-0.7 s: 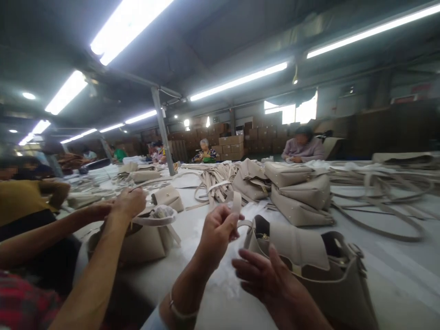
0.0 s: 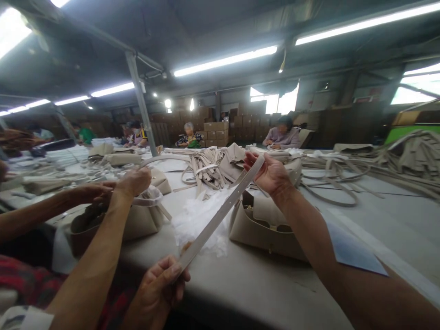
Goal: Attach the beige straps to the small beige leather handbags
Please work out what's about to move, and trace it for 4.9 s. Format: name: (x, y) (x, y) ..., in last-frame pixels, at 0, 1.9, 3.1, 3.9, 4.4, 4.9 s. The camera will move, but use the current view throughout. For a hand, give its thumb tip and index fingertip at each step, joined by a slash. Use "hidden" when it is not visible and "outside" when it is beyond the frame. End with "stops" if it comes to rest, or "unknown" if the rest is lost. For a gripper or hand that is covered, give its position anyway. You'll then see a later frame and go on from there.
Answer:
small beige leather handbag: (265, 227) (265, 227) (265, 227) (278, 233) stops
beige leather strap: (223, 211) (279, 242) (257, 248) (282, 195) (292, 201) (289, 201)
right hand: (263, 154)/(256, 152) (301, 239)/(298, 235) (330, 236)/(318, 238) (316, 219)/(309, 211) (313, 221)/(310, 214) (309, 222)/(309, 216)

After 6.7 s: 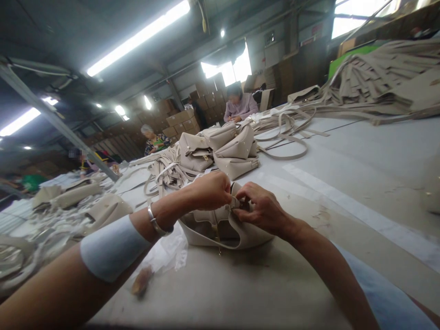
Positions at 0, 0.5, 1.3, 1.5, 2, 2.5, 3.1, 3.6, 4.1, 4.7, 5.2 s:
small beige leather handbag: (223, 225) (229, 228) (226, 229) (226, 230) (224, 231) (229, 235) (230, 232) (224, 227) (226, 232) (227, 235) (225, 245)
beige leather strap: (213, 194) (205, 224) (199, 240) (197, 241) (188, 202) (191, 203) (203, 200) (212, 202) (209, 202) (213, 204) (216, 215)
left hand: (228, 199)/(222, 202) (233, 199)/(228, 203) (225, 197)/(221, 201) (226, 197)/(226, 202) (228, 199)/(223, 202) (245, 219)/(248, 198) (242, 212)/(243, 205) (235, 211)/(235, 203) (236, 217)/(234, 206) (235, 209)/(224, 193) (232, 227)/(227, 223)

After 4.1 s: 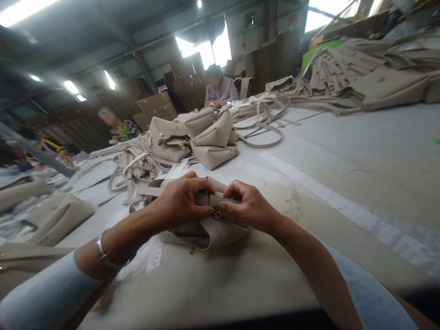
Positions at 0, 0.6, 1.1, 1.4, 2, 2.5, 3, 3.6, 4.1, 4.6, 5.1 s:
small beige leather handbag: (204, 225) (207, 227) (207, 234) (207, 234) (208, 235) (207, 233) (208, 233) (209, 234) (207, 236) (212, 231) (207, 231)
beige leather strap: (182, 194) (188, 197) (191, 209) (195, 204) (196, 204) (198, 201) (202, 201) (204, 203) (200, 204) (206, 200) (204, 197)
left hand: (213, 209)/(212, 197) (212, 201)/(200, 183) (209, 220)/(204, 216) (216, 213)/(215, 212) (216, 216)/(215, 216) (219, 212)/(217, 216) (218, 212)/(218, 216) (219, 213)/(220, 212) (214, 214)/(211, 213) (223, 210)/(223, 208) (215, 213)/(210, 196)
right hand: (218, 205)/(226, 200) (221, 207)/(224, 206) (223, 219)/(220, 219) (221, 212)/(223, 208) (221, 211)/(225, 206) (222, 210)/(223, 208) (223, 210)/(225, 208) (220, 209)/(225, 208) (217, 210)/(224, 207) (219, 207)/(227, 204) (219, 199)/(228, 196)

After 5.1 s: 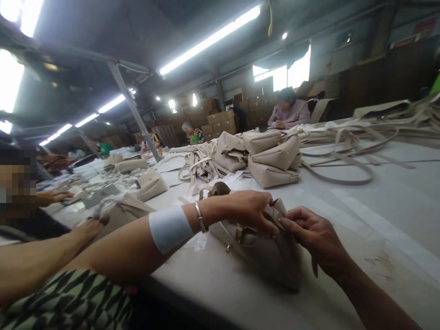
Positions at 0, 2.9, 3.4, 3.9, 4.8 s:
small beige leather handbag: (261, 243) (240, 232) stops
beige leather strap: (265, 211) hidden (230, 210) stops
white tissue strap sleeve: (385, 229) (385, 229) outside outside (363, 303)
white tissue strap sleeve: hidden hidden hidden outside (402, 284)
right hand: (281, 218)/(288, 220) (351, 315)/outside unknown

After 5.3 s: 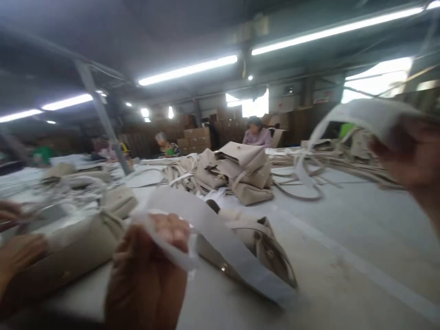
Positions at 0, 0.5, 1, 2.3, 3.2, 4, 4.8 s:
beige leather strap: (234, 229) (234, 229) (234, 229) (209, 205) (139, 283) (159, 260) (149, 237)
white tissue strap sleeve: (206, 229) (197, 262) outside hidden outside (22, 329) (3, 259)
white tissue strap sleeve: (357, 271) (376, 265) stops
left hand: (138, 229)/(148, 241) (187, 243)/(186, 249) (143, 319)/(166, 309) (23, 238)/(21, 254) outside/(16, 306) (21, 310)/(42, 309) (77, 224)/(89, 238)

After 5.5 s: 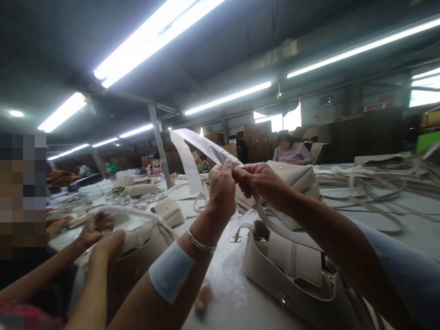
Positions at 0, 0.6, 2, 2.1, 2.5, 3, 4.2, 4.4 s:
small beige leather handbag: (296, 280) (296, 280) (296, 280) (296, 280) (296, 280) (296, 280) (322, 308) (315, 300)
beige leather strap: (260, 204) (289, 190) (303, 217) (303, 217) (305, 214) (301, 223) (299, 246) (289, 240)
white tissue strap sleeve: (189, 142) (238, 162) (275, 190) (276, 192) (272, 195) (268, 206) (287, 241) (274, 240)
left hand: (230, 153)/(232, 166) (265, 161)/(270, 171) (279, 182)/(287, 186) (285, 187)/(290, 190) (295, 190)/(303, 197) (318, 218)/(326, 229) (351, 264)/(354, 284) (351, 267)/(352, 276)
right hand: (231, 166)/(240, 182) (272, 174)/(272, 186) (333, 246)/(335, 258) (333, 246)/(335, 258) (332, 240)/(332, 249) (343, 247)/(326, 242) (340, 284)/(334, 259) (352, 280)/(337, 253)

